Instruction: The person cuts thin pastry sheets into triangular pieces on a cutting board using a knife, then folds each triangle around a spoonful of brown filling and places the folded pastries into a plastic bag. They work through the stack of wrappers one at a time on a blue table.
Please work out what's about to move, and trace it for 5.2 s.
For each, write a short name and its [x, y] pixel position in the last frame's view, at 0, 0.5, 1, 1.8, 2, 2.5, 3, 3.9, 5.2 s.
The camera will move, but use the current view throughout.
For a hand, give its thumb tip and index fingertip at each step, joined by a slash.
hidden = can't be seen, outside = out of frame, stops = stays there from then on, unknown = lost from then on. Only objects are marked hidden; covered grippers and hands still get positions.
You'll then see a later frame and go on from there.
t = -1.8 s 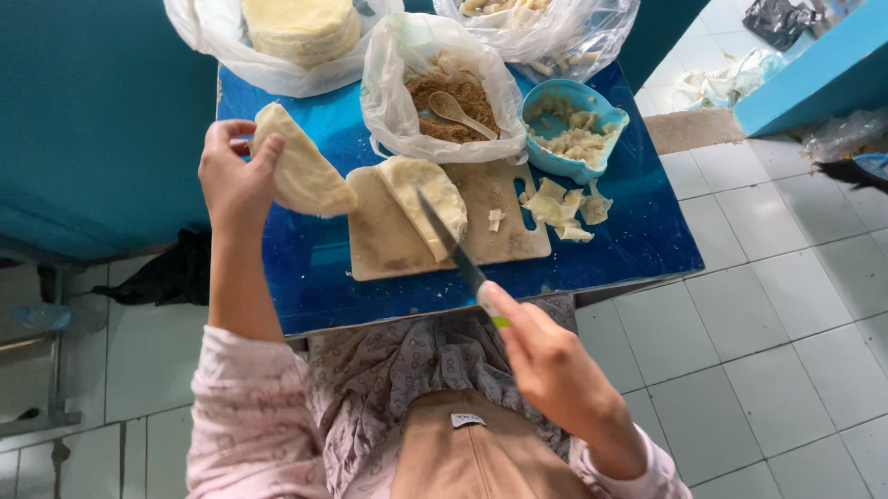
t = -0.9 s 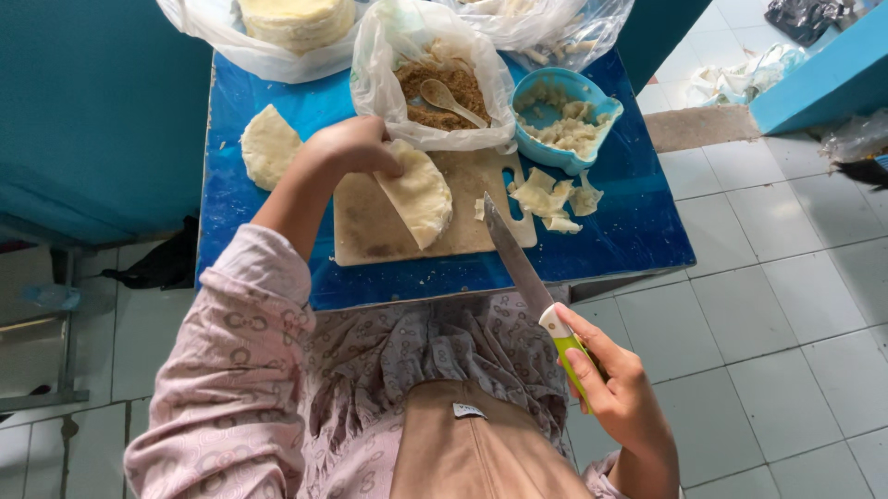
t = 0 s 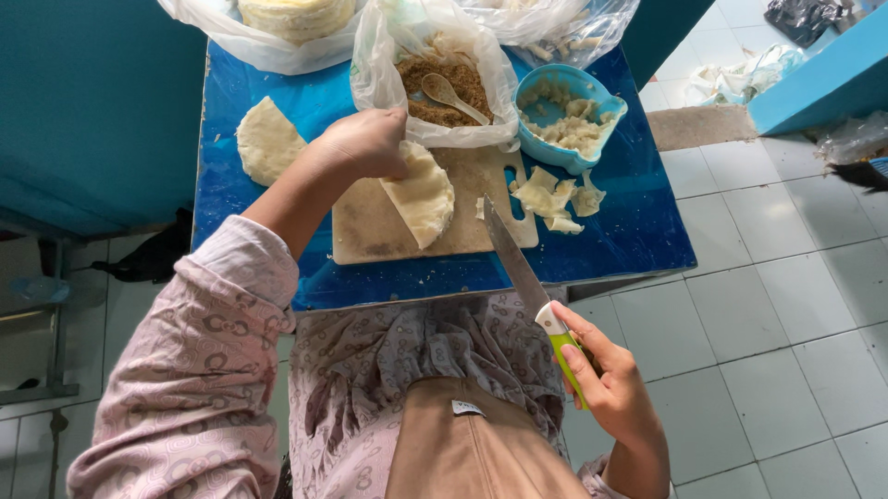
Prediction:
green-handled knife: [536, 301] [549, 300] [574, 294] [415, 248] [417, 245] [420, 244] [413, 235] [413, 222] [484, 291]
stack of cut pastry sheets: [420, 193] [424, 200] [474, 187] [399, 219] [399, 218] [419, 208] [420, 210] [420, 200] [417, 207]
left hand: [404, 173]/[400, 133] [406, 184]/[383, 177] [448, 188]/[447, 186] [365, 223]/[353, 222] [346, 213]/[334, 216] [403, 226]/[393, 186] [403, 233]/[389, 195] [408, 234]/[390, 188] [392, 207]/[378, 193]
right hand: [566, 353]/[558, 308] [577, 353]/[568, 309] [598, 348]/[593, 304] [432, 310]/[425, 257] [434, 312]/[427, 257] [435, 313]/[429, 254] [430, 296]/[425, 246] [430, 279]/[426, 227] [510, 352]/[503, 293]

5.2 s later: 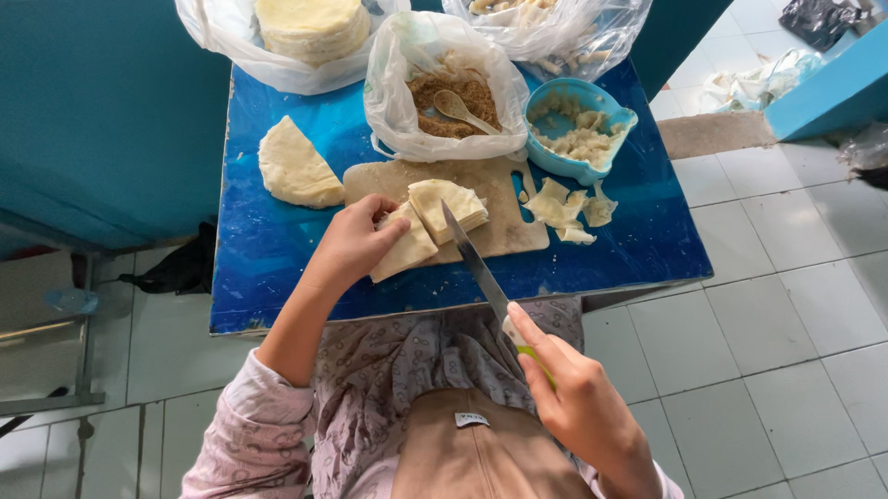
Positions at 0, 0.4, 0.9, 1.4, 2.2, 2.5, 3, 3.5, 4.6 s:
green-handled knife: [497, 301] [435, 242] [536, 233] [574, 255] [575, 252] [585, 255] [597, 266] [520, 261] [404, 256]
stack of cut pastry sheets: [296, 166] [296, 166] [296, 166] [296, 166] [296, 166] [296, 165] [310, 148] [422, 222] [404, 222]
stack of cut pastry sheets: [430, 219] [429, 221] [455, 204] [450, 210] [353, 119] stops
left hand: [406, 219]/[392, 206] [403, 225]/[393, 207] [460, 183]/[453, 167] [455, 222]/[434, 198] [334, 69]/[306, 38] [303, 152]/[267, 152] [316, 136]/[279, 104] [402, 215]/[386, 196] [409, 246]/[383, 200]
right hand: [523, 362]/[516, 303] [457, 290]/[445, 241] [556, 292]/[560, 239] [596, 326]/[603, 274] [596, 318]/[604, 268] [605, 321]/[614, 273] [616, 329]/[624, 280] [540, 313]/[543, 265] [440, 323]/[432, 264]

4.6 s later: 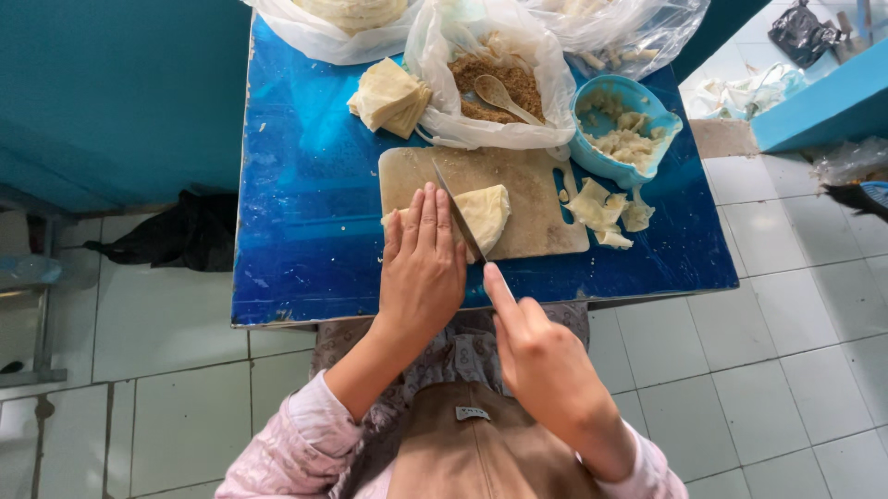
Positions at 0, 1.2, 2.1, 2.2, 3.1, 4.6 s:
green-handled knife: [481, 259] [474, 238] [694, 200] [682, 195] stops
stack of cut pastry sheets: [465, 219] [472, 213] [343, 133] stops
stack of pastry triangles: hidden hidden [480, 199] [480, 199] [409, 148] [344, 131]
left hand: [461, 243]/[439, 192] [465, 256]/[444, 198] [385, 134]/[329, 55] [376, 127]/[329, 52] [419, 180]/[408, 151] [349, 165]/[349, 137]
right hand: [496, 326]/[491, 265] [486, 295]/[483, 240] [663, 224]/[686, 193] [637, 196]/[638, 182] [426, 189]/[423, 157] [480, 187]/[468, 169]

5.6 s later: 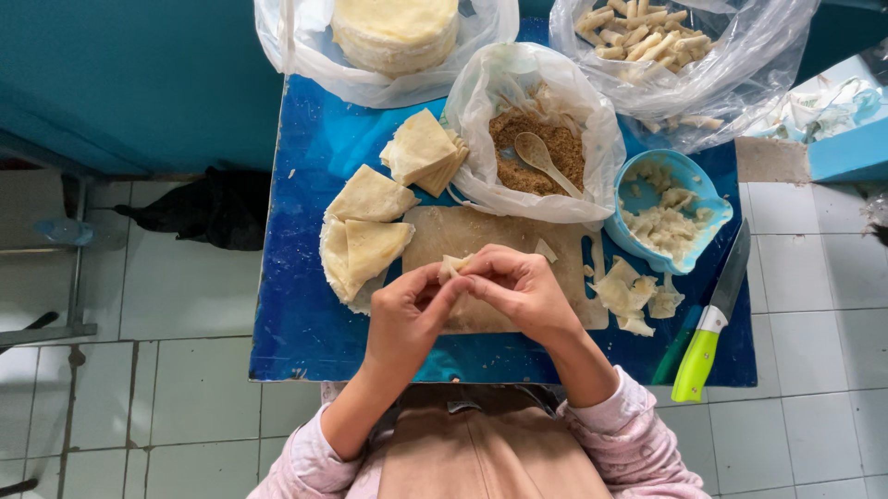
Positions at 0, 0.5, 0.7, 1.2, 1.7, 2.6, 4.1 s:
thin pastry triangle: [455, 266] [481, 226] [447, 240] [453, 230] stops
thin pastry triangle: hidden [398, 278] [408, 287] [462, 262] hidden hidden [459, 249]
thin pastry triangle: hidden hidden hidden hidden hidden [415, 261] [453, 277]
thin pastry triangle: hidden hidden hidden hidden hidden [375, 273] [406, 315]
left hand: [456, 284]/[455, 271] [390, 278]/[391, 263] [408, 286]/[399, 274] [444, 274]/[439, 266] [373, 275]/[367, 271] [362, 269]/[369, 260] [398, 275]/[407, 257]
right hand: [472, 282]/[465, 280] [491, 241]/[490, 234] [476, 270]/[459, 237] [479, 261]/[480, 259] [417, 273]/[417, 257] [435, 247]/[430, 247] [472, 287]/[472, 274]

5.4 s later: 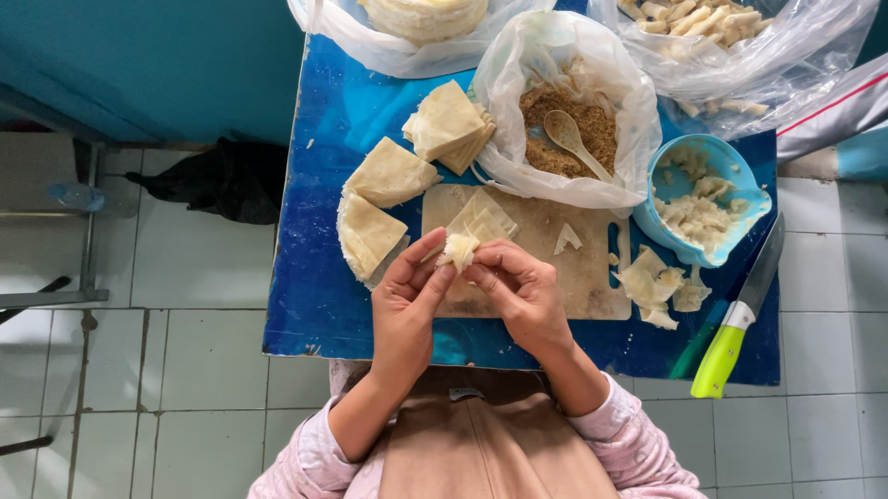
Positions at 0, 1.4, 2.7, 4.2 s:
thin pastry triangle: [457, 252] [453, 277] [486, 268] [482, 266]
torn pastry sheet: [463, 251] [564, 244] [612, 241] [612, 241]
left hand: [448, 270]/[442, 230] [442, 265]/[450, 251] [467, 280]/[465, 240] [408, 262]/[389, 228]
right hand: [474, 272]/[470, 267] [613, 243]/[597, 232] [507, 279]/[514, 249] [518, 304]/[524, 297]

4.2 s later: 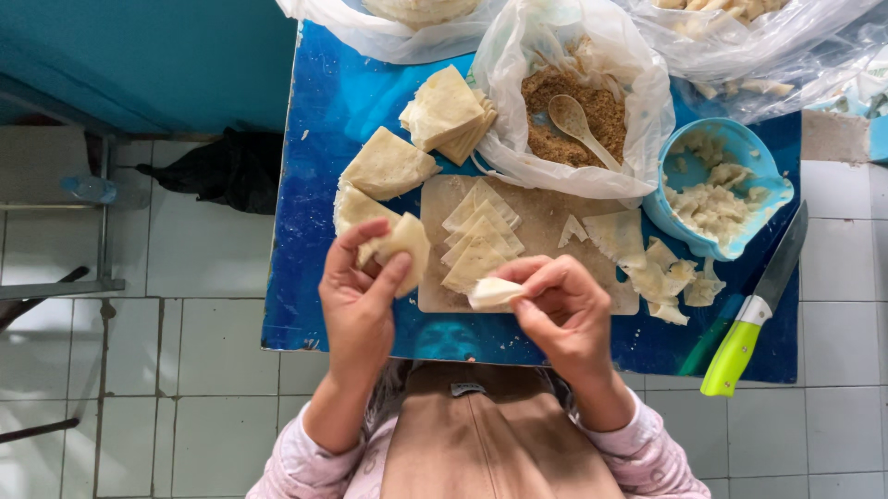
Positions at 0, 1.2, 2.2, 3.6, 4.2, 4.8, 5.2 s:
thin pastry triangle: [495, 292] [476, 283] [482, 290] stops
left hand: [402, 258]/[383, 223] [460, 288]/[455, 282] [449, 289]/[449, 274] [449, 301]/[455, 274] [447, 300]/[452, 272] [454, 291]/[453, 275] [453, 292]/[455, 278]
right hand: [515, 301]/[521, 294] [494, 280]/[497, 247] [671, 230]/[677, 212] [538, 285]/[501, 252] [550, 261]/[495, 224] [541, 252]/[470, 225] [553, 237]/[497, 198]

